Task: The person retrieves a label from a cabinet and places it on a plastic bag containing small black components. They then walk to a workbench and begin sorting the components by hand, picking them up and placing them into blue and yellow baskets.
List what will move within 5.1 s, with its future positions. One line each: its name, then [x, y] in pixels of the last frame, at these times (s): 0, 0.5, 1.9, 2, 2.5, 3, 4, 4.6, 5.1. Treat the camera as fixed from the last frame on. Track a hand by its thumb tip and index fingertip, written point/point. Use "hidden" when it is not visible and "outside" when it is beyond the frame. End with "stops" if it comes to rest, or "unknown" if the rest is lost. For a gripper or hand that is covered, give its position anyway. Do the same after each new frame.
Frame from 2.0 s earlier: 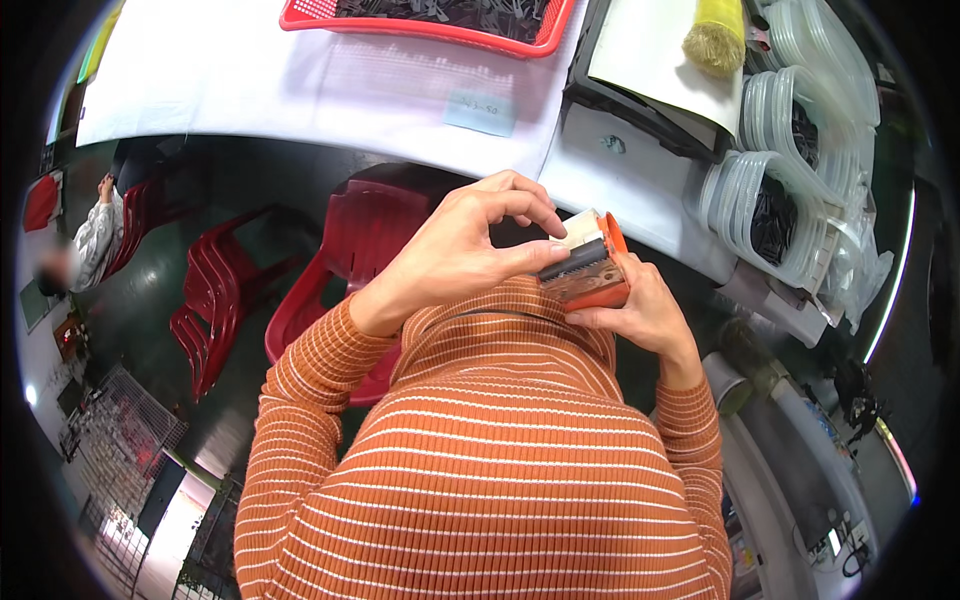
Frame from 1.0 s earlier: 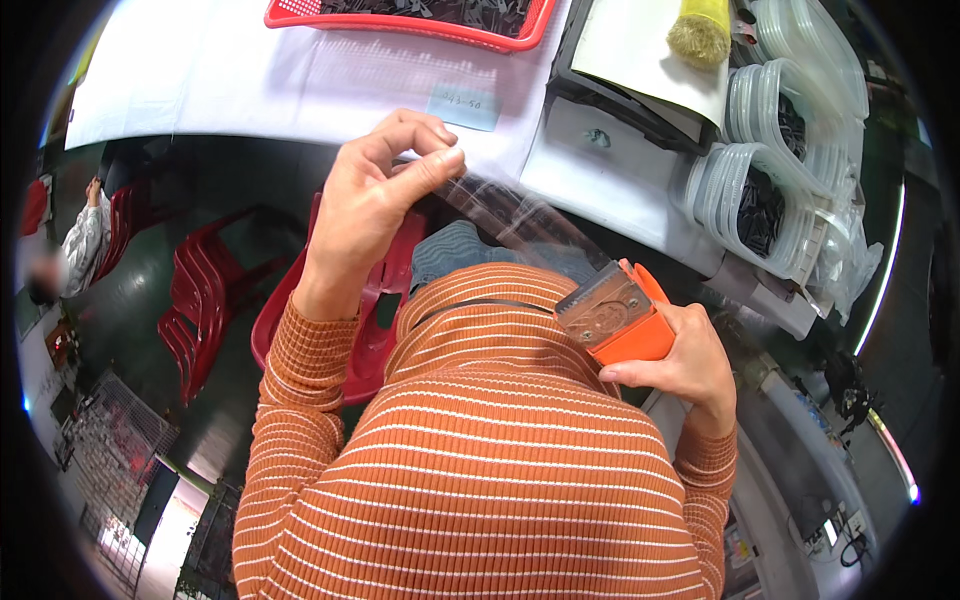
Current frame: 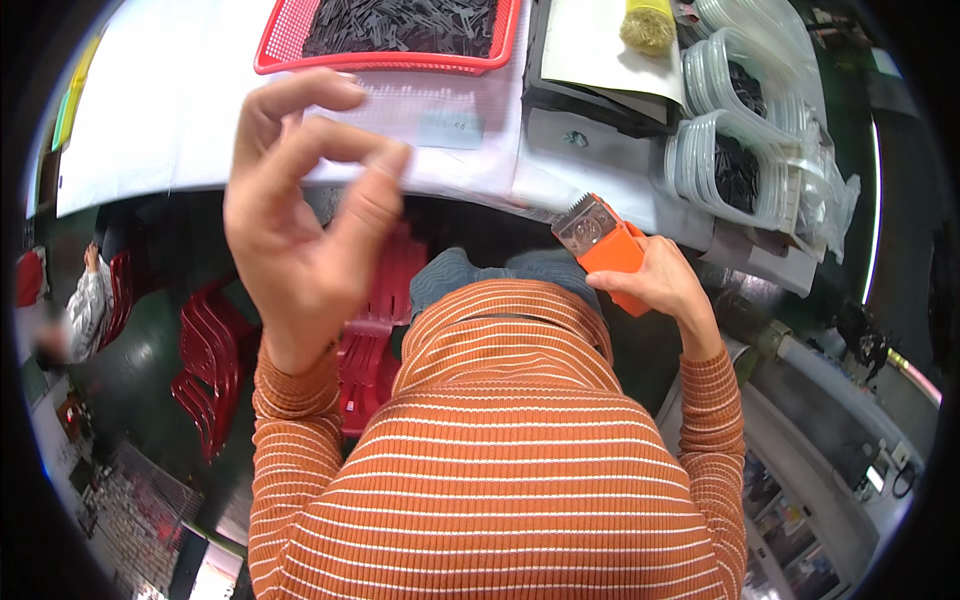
orange tape dispenser: [603, 247] [596, 297] outside outside outside outside hidden hidden hidden
strip of clear tape: [458, 192] [663, 449] [706, 591] [707, 591] outside outside [677, 598] stops
sliding glass cabinet door: hidden hidden [724, 576] [724, 576] [724, 576] [724, 576] [719, 579] [705, 571] [703, 581]
left hand: [390, 154]/[379, 150] [627, 485]/[647, 474] [711, 590]/[712, 592] [707, 592]/[709, 592] outside outside/[685, 599] [682, 597]/[684, 594] [691, 589]/[693, 587] [687, 591]/[688, 589]
right hand: [595, 282]/[609, 255] [578, 301]/[596, 318] outside outside outside outside [699, 596]/outside outside [700, 591]/outside

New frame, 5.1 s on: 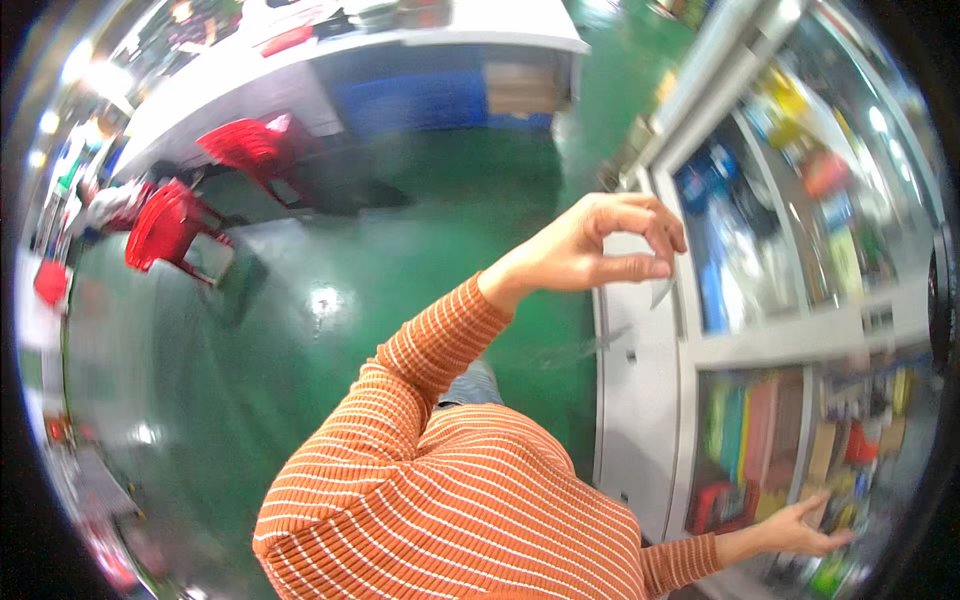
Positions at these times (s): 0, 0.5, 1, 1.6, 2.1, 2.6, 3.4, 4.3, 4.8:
strip of clear tape: [615, 333] [281, 102] [250, 35] [229, 28] [224, 33] [225, 35] outside outside outside
light blue paper label: hidden hidden hidden [291, 52] [291, 52] [301, 63] [386, 41] [619, 80] [689, 63]
left hand: [665, 282]/[662, 274] [277, 83]/[283, 86] [235, 34]/[241, 36] [222, 29]/[225, 29] [216, 34]/[219, 34] [221, 36]/[223, 37] outside outside outside
right hand: [835, 487]/[851, 529] [519, 213]/[527, 203] [372, 54]/[371, 51] [343, 53]/[344, 52] [308, 53]/[311, 56] [314, 67]/[317, 65] [396, 54]/[400, 55] [625, 93]/[628, 97] [696, 76]/[697, 79]

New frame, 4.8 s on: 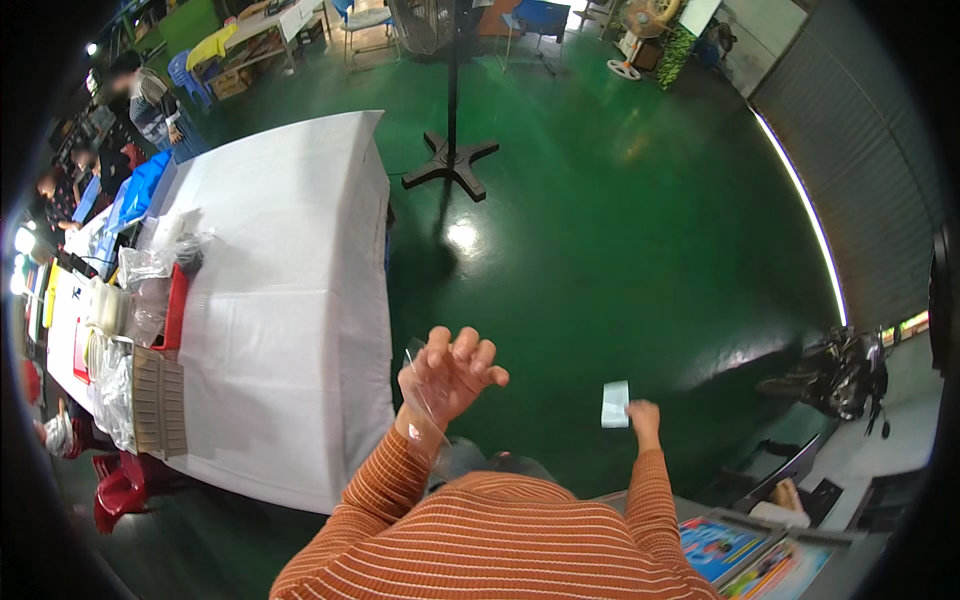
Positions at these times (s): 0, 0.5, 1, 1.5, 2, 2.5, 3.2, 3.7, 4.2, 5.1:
strip of clear tape: [420, 402] [597, 99] [566, 9] outside outside [272, 4] [162, 88] [108, 165] [95, 196] [99, 199]
light blue paper label: [615, 403] [656, 178] [635, 73] [504, 8] outside [269, 14] [147, 91] [96, 168] [81, 205] [85, 208]
small crumpled blue scrap: hidden hidden hidden hidden hidden [273, 2] [149, 104] [103, 175] hidden hidden
left hand: [419, 354]/[428, 369] [593, 83]/[599, 90] [563, 3]/[568, 6] outside outside [267, 5]/[270, 3] [155, 95]/[157, 92] [103, 173]/[103, 174] [93, 206]/[89, 214] [97, 209]/[95, 216]
right hand: [627, 410]/[629, 409] [665, 196]/[666, 198] [645, 87]/[646, 89] [509, 17]/[509, 18] outside [269, 15]/[268, 17] [147, 91]/[146, 92] [97, 170]/[96, 171] [104, 220]/[104, 222] [108, 246]/[106, 249]

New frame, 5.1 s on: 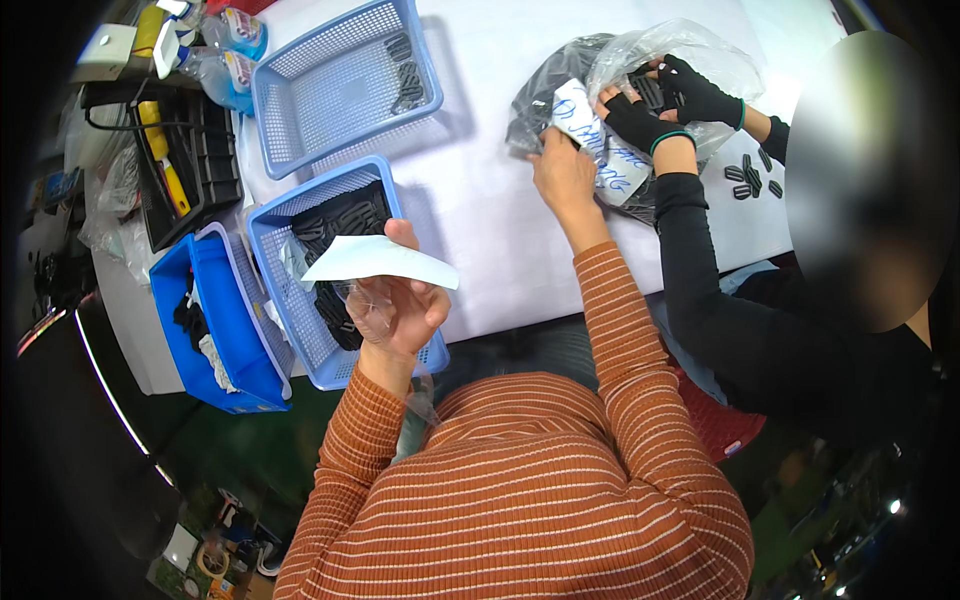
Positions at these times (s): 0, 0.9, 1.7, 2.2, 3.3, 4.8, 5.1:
strip of clear tape: [387, 342] [469, 290] [473, 289] [467, 275] [577, 193] [655, 207] [663, 220]
light blue paper label: [381, 262] [481, 190] [487, 204] [483, 199] [639, 161] [629, 176] [638, 178]
small crumpled blue scrap: hidden hidden hidden hidden [665, 203] [715, 283] [695, 295]
plastic bag of black components with white sign: [600, 132] [593, 117] [613, 131] [609, 123] [622, 144] stops
left hand: [344, 280]/[370, 232] [422, 215]/[453, 176] [430, 226]/[457, 197] [432, 207]/[461, 183] [585, 144]/[589, 149] [600, 147]/[600, 153] [620, 166]/[619, 173]
right hand: [532, 154]/[547, 142] [666, 146]/[686, 135] [676, 242]/[685, 229] [601, 139]/[630, 117] [646, 187]/[649, 195] [714, 254]/[708, 256] [714, 269]/[708, 272]

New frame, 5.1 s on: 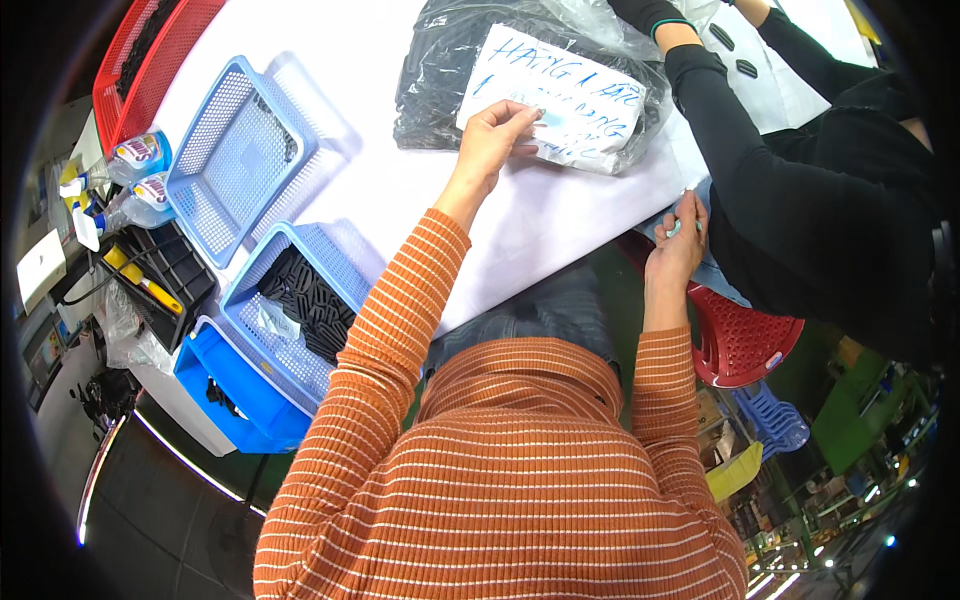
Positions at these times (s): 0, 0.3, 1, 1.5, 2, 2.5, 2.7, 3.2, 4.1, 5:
strip of clear tape: [607, 153] [623, 154] [614, 152] [549, 110] [552, 111] [586, 135] [586, 134] [583, 132] [586, 126] [567, 115]
small crumpled blue scrap: [674, 228] [680, 232] [676, 229] [651, 169] [652, 174] [680, 199] [678, 196] [676, 202] [686, 210] [653, 168]
left hand: [532, 111]/[538, 116] [551, 107]/[554, 114] [538, 106]/[537, 107] [473, 71]/[459, 70] [477, 71]/[466, 68] [516, 113]/[513, 109] [516, 113]/[514, 109] [508, 98]/[506, 99] [491, 82]/[497, 83] [512, 87]/[491, 78]
right hand: [689, 192]/[685, 195] [699, 198]/[696, 204] [693, 195]/[688, 197] [627, 138]/[629, 141] [631, 139]/[633, 145] [664, 162]/[661, 167] [664, 159]/[663, 167] [662, 168]/[661, 173] [668, 173]/[668, 176] [626, 136]/[640, 148]

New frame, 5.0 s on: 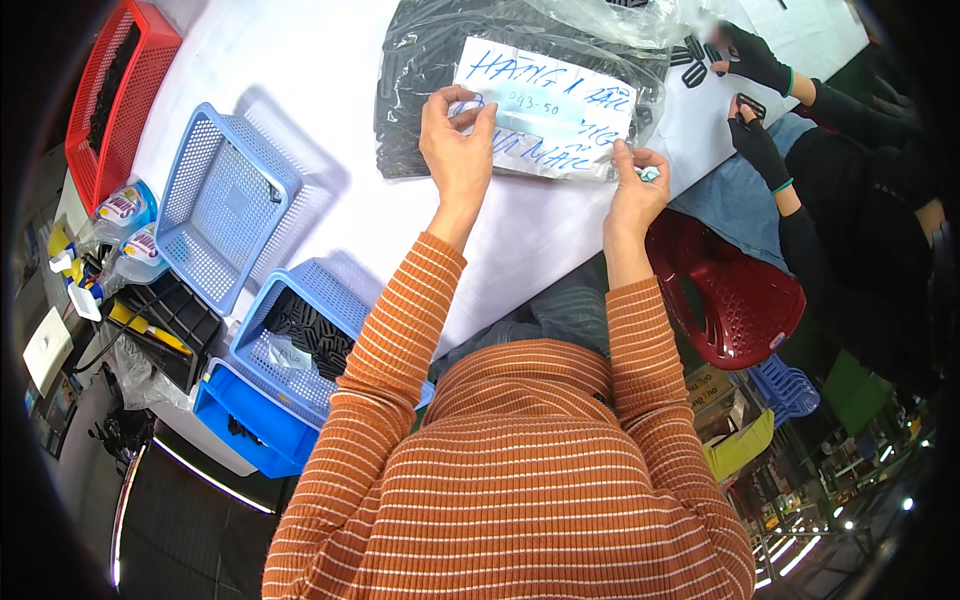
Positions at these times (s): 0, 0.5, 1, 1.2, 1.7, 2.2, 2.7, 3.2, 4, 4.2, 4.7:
strip of clear tape: [555, 127] [558, 128] [568, 114] [567, 114] [548, 124] [543, 120] [548, 120] [587, 113] [670, 129] [702, 132] [730, 136]
light blue paper label: [537, 112] [537, 112] [537, 112] [537, 112] [537, 112] [535, 111] [540, 112] [558, 109] stops
small crumpled blue scrap: [648, 174] [652, 179] [689, 152] [686, 157] [649, 174] [628, 160] [629, 175] hidden hidden hidden hidden
left hand: [494, 105]/[471, 96] [492, 101]/[467, 98] [473, 91]/[468, 101] [472, 91]/[468, 99] [479, 101]/[450, 100] [482, 93]/[460, 96] [499, 87]/[494, 89] [581, 92]/[574, 86] [713, 109]/[691, 104] [743, 112]/[719, 108] [781, 127]/[755, 121]
right hand: [618, 142]/[633, 152] [629, 143]/[640, 156] [656, 117]/[669, 132] [657, 121]/[670, 135] [623, 138]/[632, 150] [600, 154]/[628, 130] [601, 154]/[608, 147] [610, 111]/[600, 88] [628, 109]/[619, 95] [648, 114]/[638, 99] [672, 132]/[666, 123]

